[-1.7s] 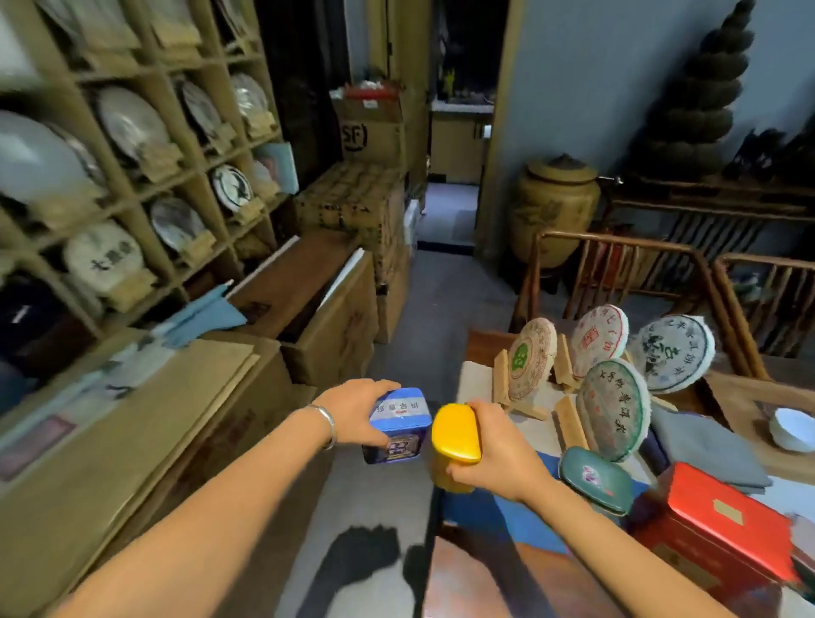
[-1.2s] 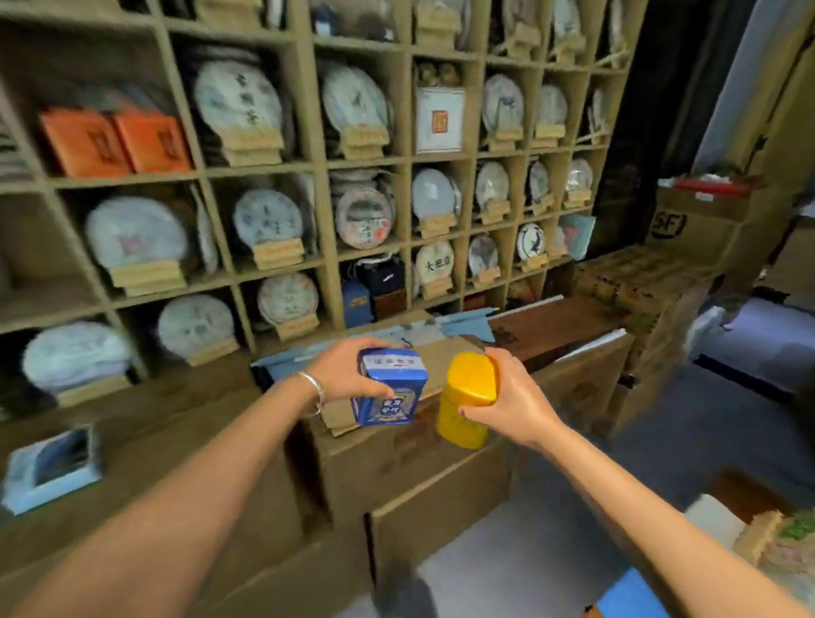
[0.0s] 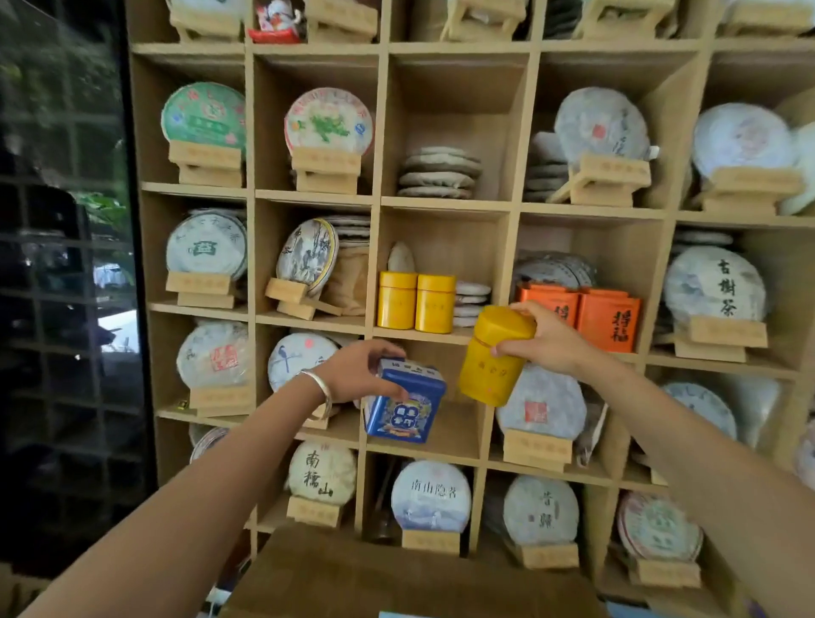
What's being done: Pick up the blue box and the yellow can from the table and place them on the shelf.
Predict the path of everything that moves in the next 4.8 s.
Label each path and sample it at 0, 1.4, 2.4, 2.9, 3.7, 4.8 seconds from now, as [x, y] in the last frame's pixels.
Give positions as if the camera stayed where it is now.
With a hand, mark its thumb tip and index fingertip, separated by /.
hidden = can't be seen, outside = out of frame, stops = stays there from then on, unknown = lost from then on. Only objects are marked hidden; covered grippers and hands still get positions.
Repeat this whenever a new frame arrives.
blue square tea tin: [404, 401] [410, 332] [429, 241] [437, 250] stops
yellow tea can: [495, 356] [472, 306] stops
left hand: [403, 397]/[406, 358] [408, 327]/[413, 302] [428, 226]/[408, 222] [436, 240]/[420, 234] [431, 250]/[420, 238] [462, 356]/[469, 323]
right hand: [489, 352]/[501, 312] [466, 302]/[480, 281] [428, 244]/[444, 240] [435, 257]/[452, 251] [435, 261]/[454, 260] [480, 362]/[485, 328]

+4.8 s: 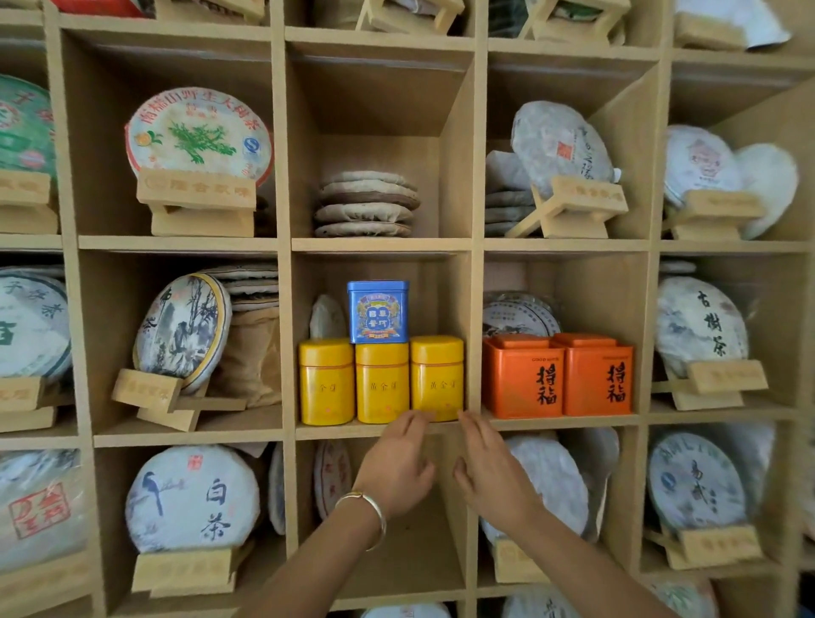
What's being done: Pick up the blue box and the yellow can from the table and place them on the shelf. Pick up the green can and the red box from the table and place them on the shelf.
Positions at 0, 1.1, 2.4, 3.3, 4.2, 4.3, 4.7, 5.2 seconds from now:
left hand: [432, 457]/[434, 406] [436, 452]/[427, 400] [428, 462]/[431, 414] outside unknown
right hand: [457, 461]/[457, 410] [442, 457]/[448, 402] [452, 466]/[451, 412] outside unknown

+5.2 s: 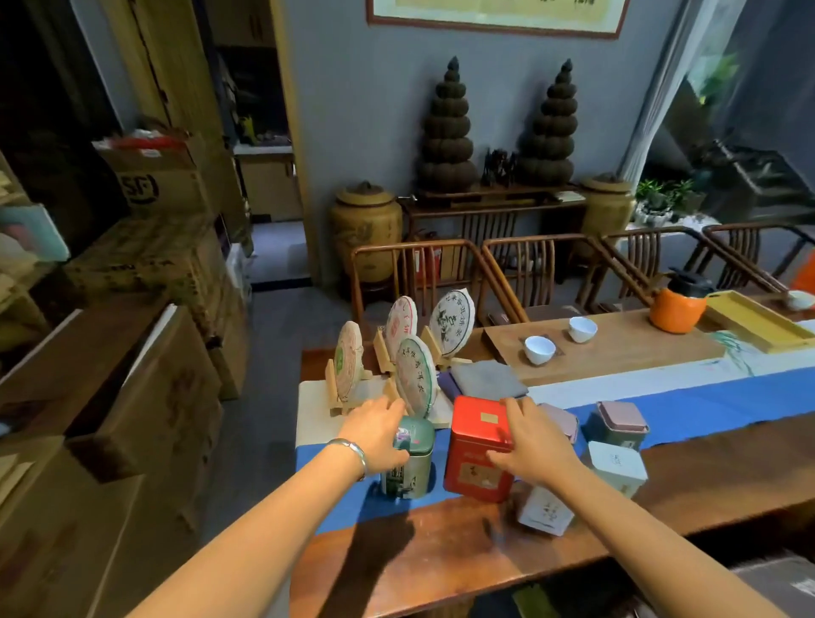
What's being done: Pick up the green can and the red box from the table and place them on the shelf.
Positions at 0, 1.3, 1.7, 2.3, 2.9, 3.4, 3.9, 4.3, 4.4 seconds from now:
green and white tea can: [409, 459] [390, 472] [261, 596] hidden hidden hidden hidden hidden hidden
red rectangular tea tin: [480, 449] [466, 449] [359, 514] hidden hidden hidden hidden hidden hidden
left hand: [407, 451]/[399, 414] [398, 472]/[387, 429] [273, 607]/[244, 542] unknown
right hand: [483, 450]/[499, 403] [458, 456]/[443, 398] [349, 538]/[313, 459] unknown

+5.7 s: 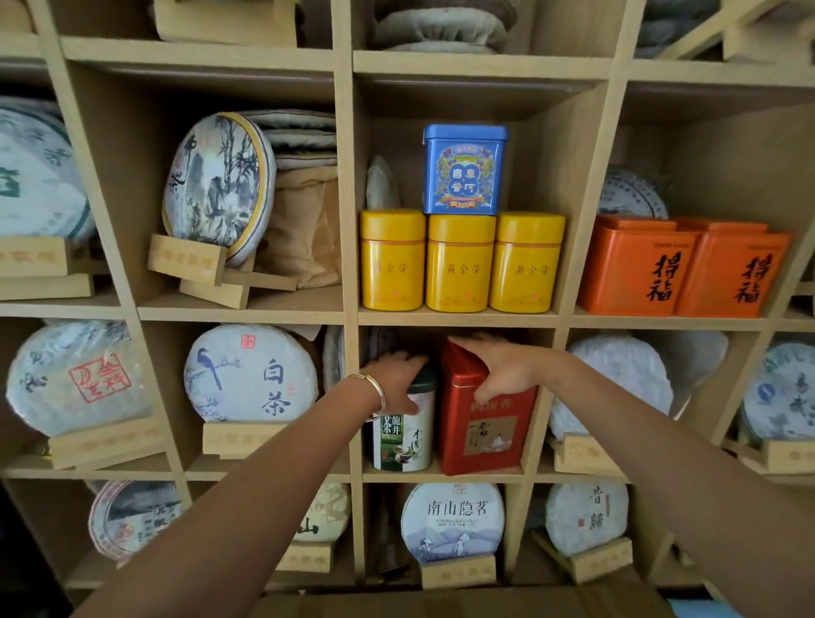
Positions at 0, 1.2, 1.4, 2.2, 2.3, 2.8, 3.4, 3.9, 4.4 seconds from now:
left hand: [417, 409]/[425, 353] [430, 412]/[428, 342] [443, 405]/[450, 344] [460, 397]/[456, 353] [459, 397]/[456, 352] [464, 403]/[455, 340] [397, 396]/[399, 366] [393, 397]/[394, 374] [396, 402]/[395, 373]
right hand: [474, 402]/[451, 331] [445, 387]/[461, 321] [491, 392]/[495, 350] [509, 394]/[504, 356] [509, 395]/[505, 355] [505, 400]/[505, 356] [418, 406]/[414, 372] [421, 403]/[413, 371] [420, 400]/[411, 369]

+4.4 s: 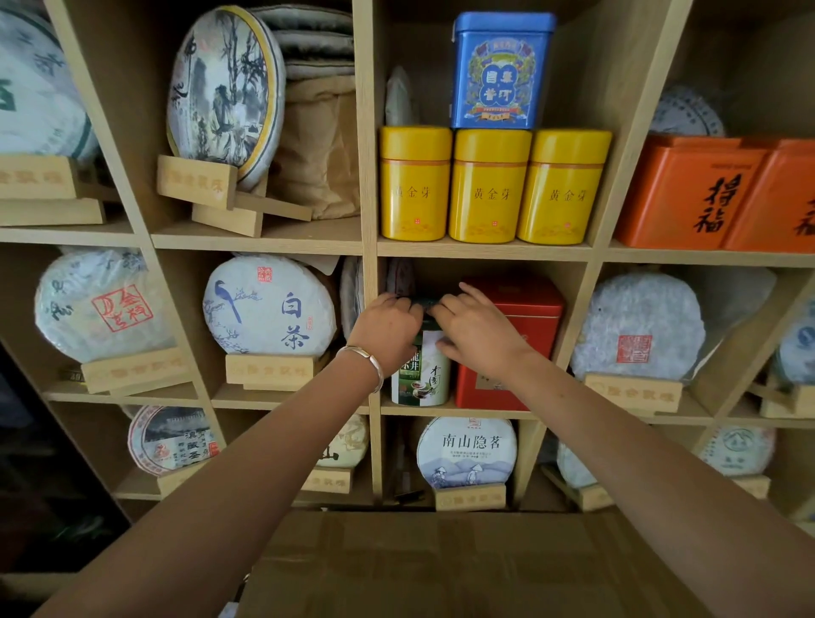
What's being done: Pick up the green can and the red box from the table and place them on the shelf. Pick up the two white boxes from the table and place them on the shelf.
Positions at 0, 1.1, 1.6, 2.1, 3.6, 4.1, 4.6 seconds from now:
left hand: [415, 338]/[415, 310] [414, 337]/[416, 306] [418, 342]/[423, 301] [424, 363]/[429, 320] unknown
right hand: [440, 336]/[431, 306] [433, 334]/[433, 306] [432, 335]/[432, 306] [461, 357]/[464, 325] unknown

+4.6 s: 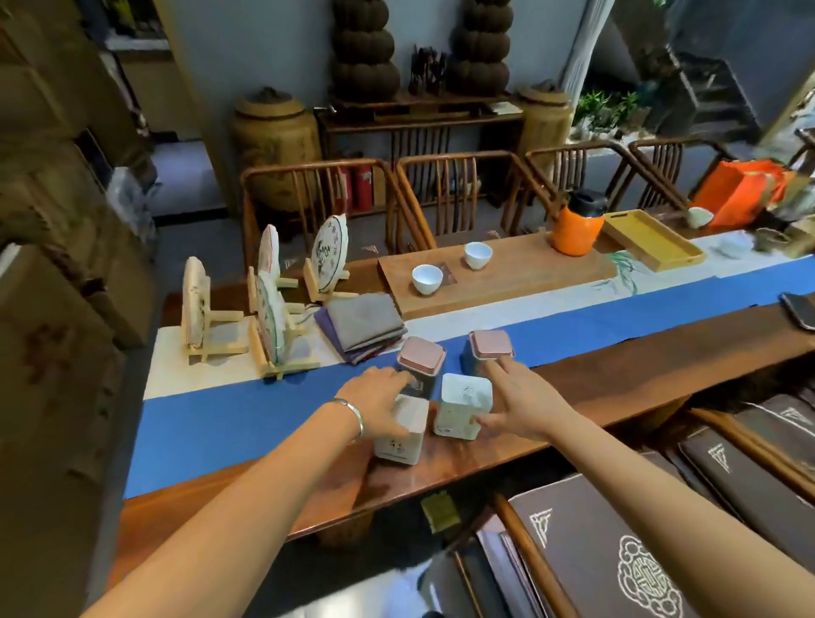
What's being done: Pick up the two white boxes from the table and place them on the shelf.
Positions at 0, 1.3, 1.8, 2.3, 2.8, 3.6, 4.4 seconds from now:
pinkish white tea tin: [402, 431] [326, 429] outside hidden hidden hidden hidden
greenish white tea tin: [462, 406] [395, 402] outside hidden hidden hidden hidden
left hand: [410, 433]/[412, 378] [338, 442]/[310, 405] outside unknown
right hand: [473, 415]/[476, 361] [395, 418]/[396, 374] outside unknown

